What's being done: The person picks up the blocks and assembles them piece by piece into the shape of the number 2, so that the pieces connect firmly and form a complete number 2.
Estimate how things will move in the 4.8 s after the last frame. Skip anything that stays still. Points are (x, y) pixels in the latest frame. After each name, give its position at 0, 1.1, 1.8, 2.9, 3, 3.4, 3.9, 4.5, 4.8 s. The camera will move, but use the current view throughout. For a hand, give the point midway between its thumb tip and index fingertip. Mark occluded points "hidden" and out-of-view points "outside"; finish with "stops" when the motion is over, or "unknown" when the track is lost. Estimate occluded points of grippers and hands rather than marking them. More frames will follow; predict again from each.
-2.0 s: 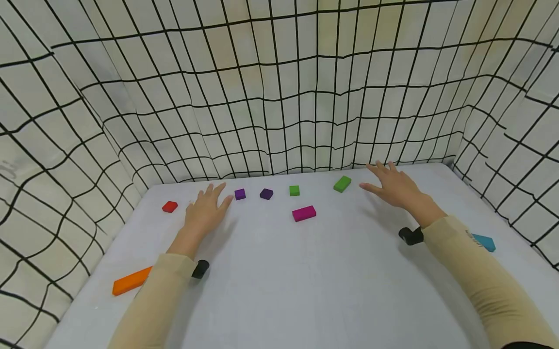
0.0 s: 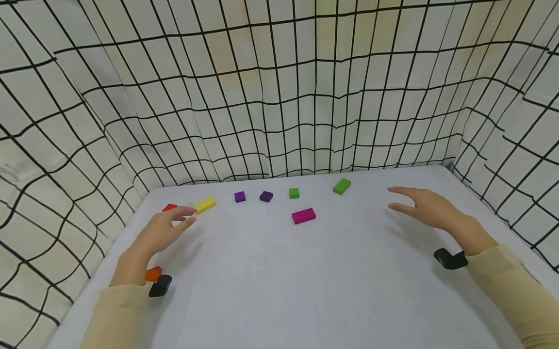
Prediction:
long orange block: (148, 276) (148, 276) (148, 276) (148, 276) (148, 276) (140, 282) (144, 278) (163, 263) (170, 260)
blue rectangular block: (479, 243) (479, 243) (479, 243) (479, 243) (479, 243) (478, 243) (476, 244) (467, 240) (460, 239)
left hand: (187, 215) (157, 236) (147, 252) (145, 274) (144, 276) (141, 279) (145, 274) (161, 259) (168, 256)
right hand: (377, 197) (400, 208) (422, 222) (447, 237) (448, 238) (450, 241) (451, 242) (443, 237) (436, 236)

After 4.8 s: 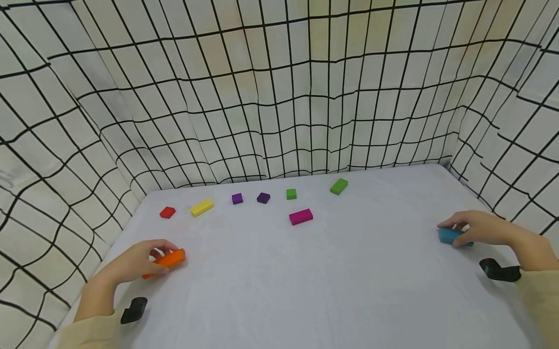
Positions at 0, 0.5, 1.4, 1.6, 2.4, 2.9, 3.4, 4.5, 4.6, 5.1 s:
long orange block: (165, 263) (179, 255) (200, 246) (202, 242) (216, 240) (226, 242) (234, 242) (250, 245) (251, 246) (258, 247)
blue rectangular block: (455, 238) (441, 234) (422, 231) (419, 231) (402, 231) (387, 231) (376, 235) (359, 239) (358, 238) (351, 241)
left hand: (165, 259) (177, 253) (197, 245) (199, 243) (212, 238) (222, 241) (230, 241) (245, 246) (247, 247) (254, 247)
right hand: (433, 235) (418, 231) (400, 231) (396, 231) (379, 231) (366, 232) (356, 236) (340, 241) (339, 241) (332, 242)

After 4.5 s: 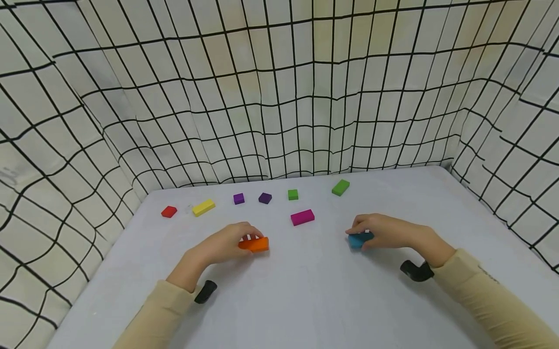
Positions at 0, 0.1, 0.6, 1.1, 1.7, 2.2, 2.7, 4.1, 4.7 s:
long orange block: (252, 245) (253, 246) (260, 247) (268, 246) (276, 247) (279, 247) (285, 249) (291, 250) (292, 250)
blue rectangular block: (362, 239) (361, 239) (353, 242) (345, 242) (337, 241) (334, 244) (330, 245) stops
left hand: (247, 246) (248, 246) (256, 247) (263, 246) (272, 247) (275, 247) (281, 249) (287, 250) (286, 251)
right hand: (342, 242) (341, 242) (334, 243) (325, 243) (318, 243) (315, 245) (311, 246) (306, 249) (313, 248)

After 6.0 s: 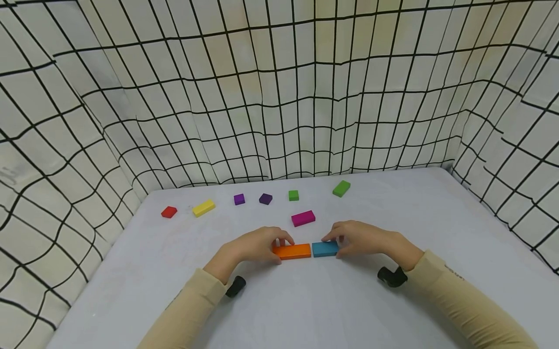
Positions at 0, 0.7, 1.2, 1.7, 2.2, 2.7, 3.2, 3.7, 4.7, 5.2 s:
left hand: (278, 253) (278, 253) (279, 254) (278, 254) (279, 255) (279, 256) (279, 246) (280, 223) (294, 216) (296, 217)
right hand: (317, 250) (317, 250) (317, 250) (316, 251) (317, 251) (317, 252) (315, 253) (308, 252) (302, 255) (303, 256)

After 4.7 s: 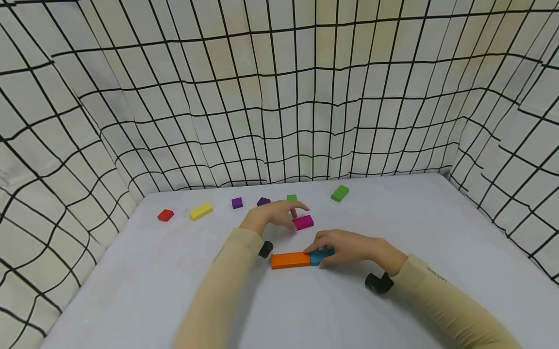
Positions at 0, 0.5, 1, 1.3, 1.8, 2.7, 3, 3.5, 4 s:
magenta rectangular block: (302, 222) (303, 223) (301, 221) (296, 217) (288, 221) (283, 228) (283, 228) (281, 230) (277, 234)
left hand: (292, 220) (295, 221) (292, 219) (287, 217) (280, 219) (276, 227) (276, 227) (275, 230) (270, 233)

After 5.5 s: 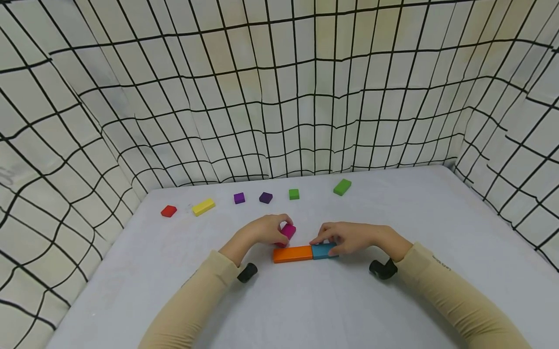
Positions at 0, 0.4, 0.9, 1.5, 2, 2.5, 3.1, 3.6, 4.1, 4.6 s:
left hand: (280, 234) (280, 232) (280, 234) (280, 235) (280, 233) (276, 234) (268, 239) stops
right hand: (309, 250) (309, 250) (309, 250) (309, 250) (308, 250) (308, 250) (308, 251) (308, 251) (311, 237) (322, 197)

